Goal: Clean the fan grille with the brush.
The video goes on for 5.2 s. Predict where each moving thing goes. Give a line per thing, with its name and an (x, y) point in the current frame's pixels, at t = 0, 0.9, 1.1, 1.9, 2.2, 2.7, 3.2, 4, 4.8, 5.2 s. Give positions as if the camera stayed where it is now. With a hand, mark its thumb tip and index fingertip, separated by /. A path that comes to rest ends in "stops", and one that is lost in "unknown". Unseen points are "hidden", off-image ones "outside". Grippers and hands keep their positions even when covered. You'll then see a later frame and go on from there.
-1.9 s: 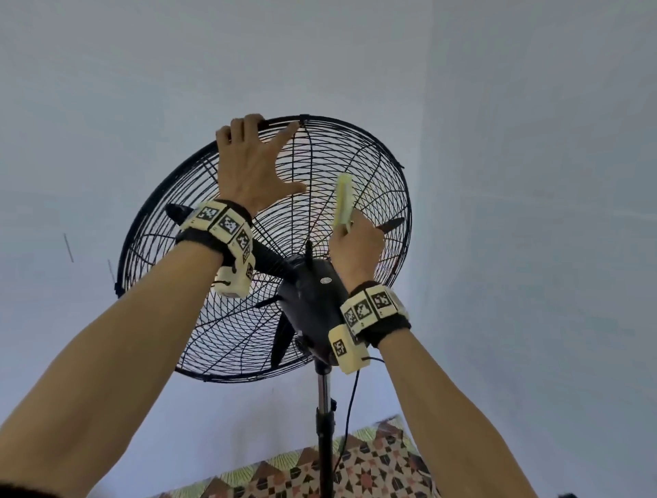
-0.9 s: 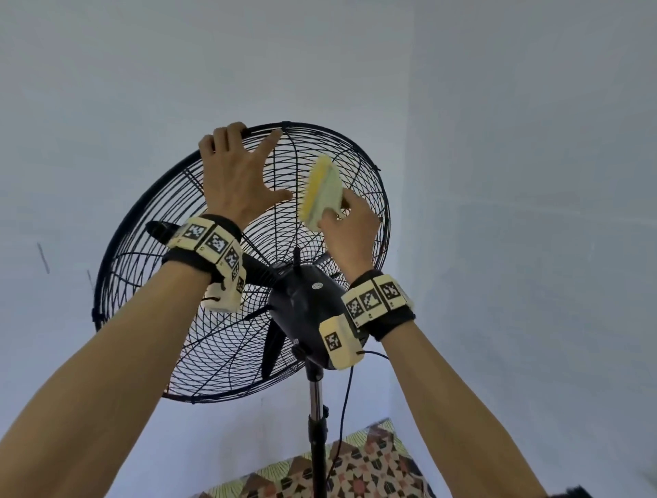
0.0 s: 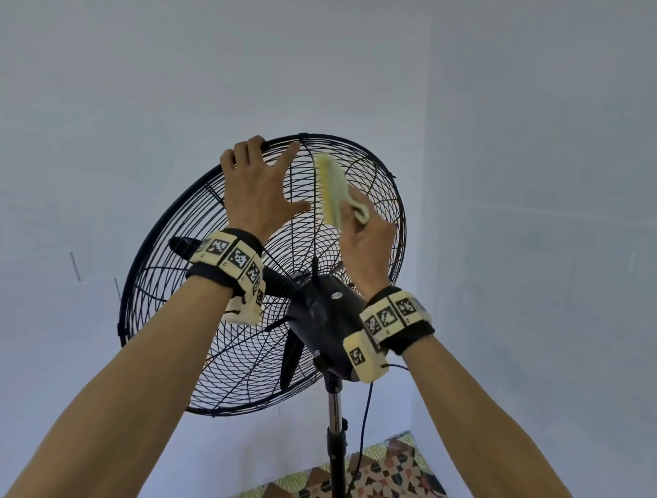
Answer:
pale green hand brush with yellow bristles: (332, 190) (359, 166) (370, 150) (383, 152) (333, 143) (330, 139) (329, 136) (330, 150) (332, 195) (330, 220)
right hand: (349, 202)/(353, 187) (375, 164)/(374, 160) (373, 151)/(371, 151) (402, 120)/(398, 132) (361, 114)/(355, 124) (353, 102)/(347, 114) (342, 76)/(342, 99) (348, 126)/(348, 121) (348, 190)/(351, 176) (343, 218)/(345, 202)

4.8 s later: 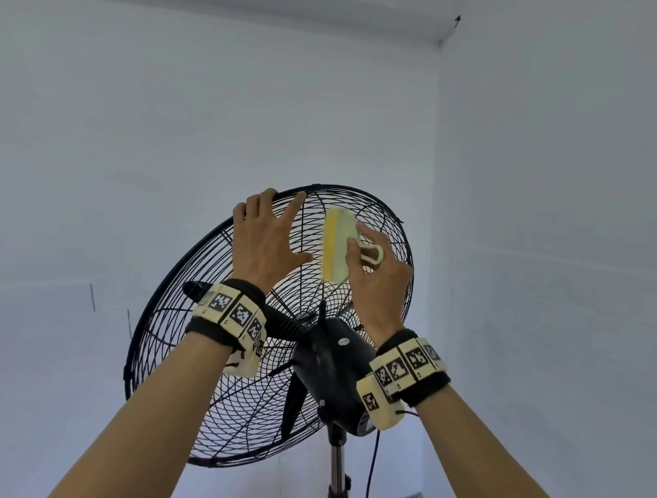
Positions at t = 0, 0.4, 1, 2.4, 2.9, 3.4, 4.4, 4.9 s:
pale green hand brush with yellow bristles: (338, 244) (335, 267) (326, 295) (321, 326) (319, 323) (340, 284) (320, 317) (458, 329)
black pedestal fan with wire grille: (295, 329) (294, 329) (292, 329) (288, 328) (287, 327) (301, 329) (293, 420) (318, 381)
left hand: (311, 256)/(296, 192) (309, 257)/(293, 193) (307, 258)/(292, 193) (302, 262)/(286, 198) (303, 262)/(286, 199) (241, 297)/(189, 251) (308, 401)/(303, 329) (415, 391)/(446, 365)
right hand: (353, 240)/(357, 227) (347, 266)/(351, 251) (336, 293)/(341, 282) (349, 311)/(347, 309) (344, 309)/(343, 308) (366, 283)/(364, 283) (360, 254)/(368, 315) (503, 272)/(492, 310)

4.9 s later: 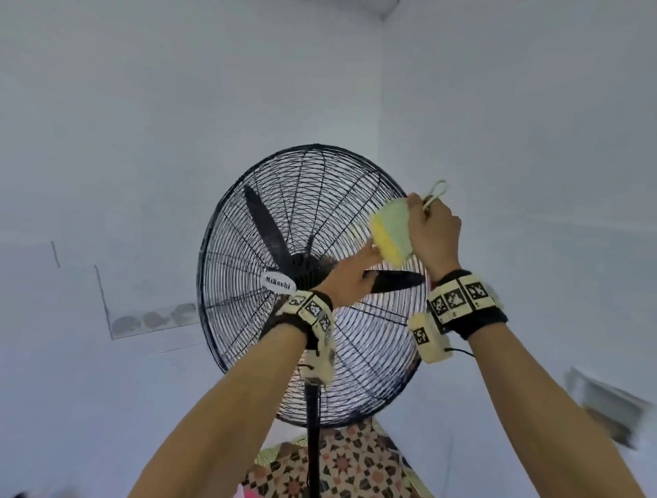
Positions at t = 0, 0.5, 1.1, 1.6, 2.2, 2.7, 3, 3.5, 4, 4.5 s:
pale green hand brush with yellow bristles: (393, 230) (390, 251) (409, 243) (393, 224) (329, 136) (313, 122) (242, 144) (241, 140) (263, 142) (251, 152)
left hand: (369, 273)/(386, 258) (282, 252)/(287, 219) (270, 191)/(243, 161) (280, 192)/(243, 157) (292, 198)/(255, 153) (285, 202)/(241, 157) (279, 201)/(231, 166) (272, 206)/(222, 175) stops
right hand: (417, 194)/(411, 218) (416, 236)/(407, 247) (436, 232)/(430, 236) (418, 205)/(410, 212) (345, 119)/(345, 118) (318, 110)/(322, 113) (243, 130)/(241, 126) (246, 143)/(243, 139) (272, 143)/(266, 142) (266, 140)/(261, 141)

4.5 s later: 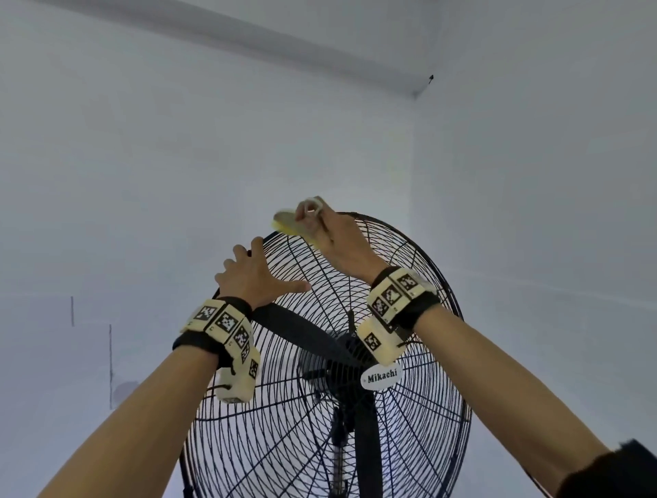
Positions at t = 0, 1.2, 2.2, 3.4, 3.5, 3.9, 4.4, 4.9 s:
pale green hand brush with yellow bristles: (294, 224) (370, 208) (348, 223) (368, 233) (372, 235) (372, 242) (362, 254) (338, 284)
left hand: (312, 283)/(257, 244) (313, 285)/(259, 242) (313, 283)/(256, 244) (324, 289)/(268, 236) (323, 289)/(267, 236) (323, 290)/(268, 238) (323, 292)/(267, 238) (317, 305)/(264, 242)
right hand: (313, 212)/(306, 212) (381, 210)/(373, 209) (359, 231)/(351, 231) (382, 239)/(374, 239) (373, 248)/(367, 244) (376, 256)/(370, 254) (366, 266)/(360, 266) (356, 292)/(351, 292)

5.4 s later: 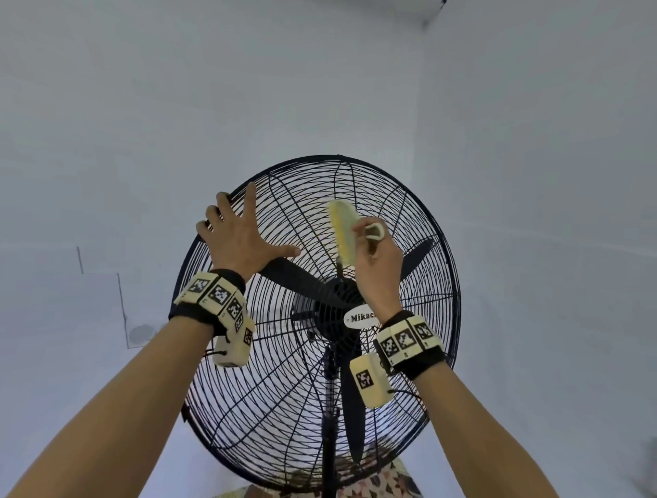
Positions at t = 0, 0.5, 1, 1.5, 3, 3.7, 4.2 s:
pale green hand brush with yellow bristles: (344, 230) (369, 242) (348, 250) (343, 264) (350, 285) (261, 145) (261, 152)
right hand: (363, 231)/(358, 231) (378, 252)/(374, 251) (360, 259)/(356, 260) (363, 269)/(358, 267) (363, 301)/(358, 300) (266, 116)/(262, 111) (253, 122)/(253, 121)

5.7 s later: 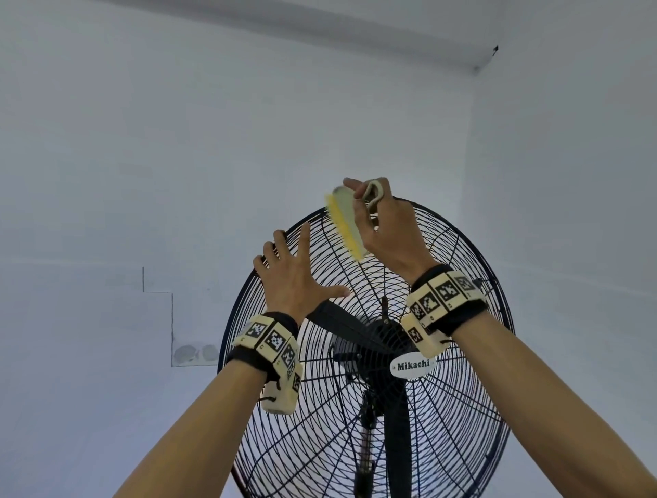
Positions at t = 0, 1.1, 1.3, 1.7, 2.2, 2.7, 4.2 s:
pale green hand brush with yellow bristles: (347, 220) (382, 277) (371, 272) (388, 295) (413, 340) (425, 356) (369, 231)
left hand: (350, 288)/(302, 224) (351, 289)/(302, 224) (350, 288)/(300, 224) (350, 288)/(301, 223) (353, 288)/(302, 224) (357, 288)/(306, 223) (314, 302)/(260, 255)
right hand: (354, 204)/(360, 199) (380, 248)/(385, 243) (379, 257)/(382, 250) (395, 285)/(397, 278) (412, 319)/(414, 312) (423, 346)/(424, 337) (374, 222)/(370, 208)

